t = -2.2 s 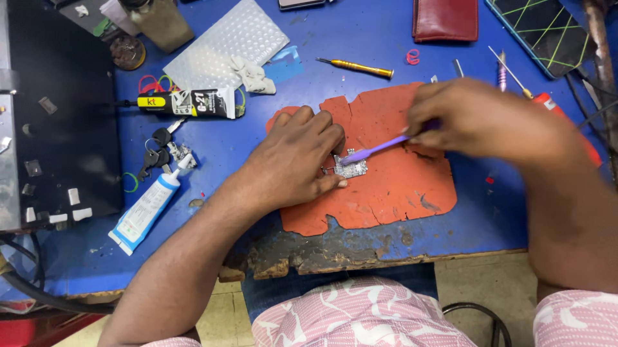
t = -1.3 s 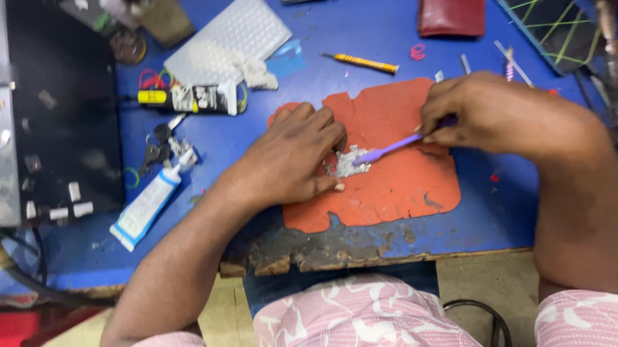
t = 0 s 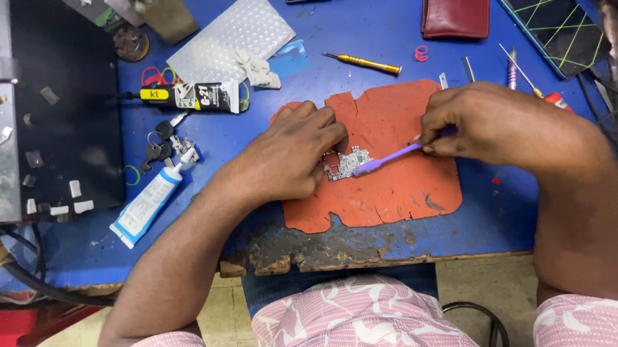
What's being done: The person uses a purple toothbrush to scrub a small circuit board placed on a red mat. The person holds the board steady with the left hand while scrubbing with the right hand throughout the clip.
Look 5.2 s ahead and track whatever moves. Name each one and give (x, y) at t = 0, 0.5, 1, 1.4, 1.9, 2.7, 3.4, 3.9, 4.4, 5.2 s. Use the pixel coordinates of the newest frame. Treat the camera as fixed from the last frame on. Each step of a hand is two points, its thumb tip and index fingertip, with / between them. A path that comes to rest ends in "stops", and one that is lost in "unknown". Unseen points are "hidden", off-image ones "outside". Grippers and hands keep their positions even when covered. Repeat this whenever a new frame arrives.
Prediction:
purple toothbrush: (398, 153) (369, 158) (387, 145) (371, 151) (390, 143) (374, 149) (371, 151) (397, 139) (377, 148) (397, 140)
right hand: (430, 155)/(422, 140) (402, 167)/(393, 153) (419, 151)/(410, 139) (405, 161)/(393, 151) (420, 147)/(416, 138) (408, 155)/(400, 146) (400, 160)/(392, 148) (428, 145)/(429, 137) (411, 154)/(403, 145) (432, 145)/(432, 143)

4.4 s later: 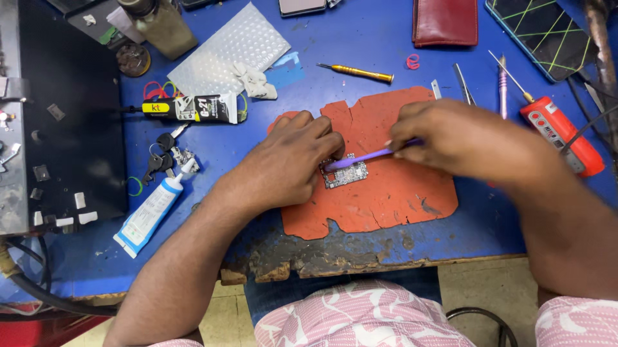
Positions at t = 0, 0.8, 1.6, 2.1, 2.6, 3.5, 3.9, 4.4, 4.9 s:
purple toothbrush: (372, 155) (391, 147) (373, 156) (391, 145) (378, 153) (385, 150) (368, 158) (387, 155) (364, 163)
left hand: (312, 169)/(336, 153) (310, 166)/(337, 156) (312, 168)/(336, 156) (310, 168)/(337, 157) (310, 168)/(335, 155) (332, 187)/(335, 159) (334, 199)/(335, 157) stops
right hand: (405, 160)/(397, 151) (426, 151)/(426, 149) (408, 160)/(400, 151) (421, 150)/(421, 142) (417, 159)/(402, 146) (418, 154)/(410, 140) (399, 165)/(389, 156) (418, 157)/(412, 149) (393, 169)/(381, 158)

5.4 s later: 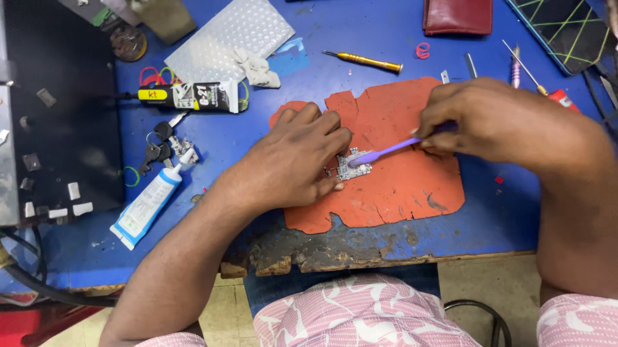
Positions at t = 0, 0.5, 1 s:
purple toothbrush: (394, 147) (369, 156) (392, 147)
right hand: (430, 150)/(424, 138) (408, 163)/(397, 155) (424, 151)/(413, 137)

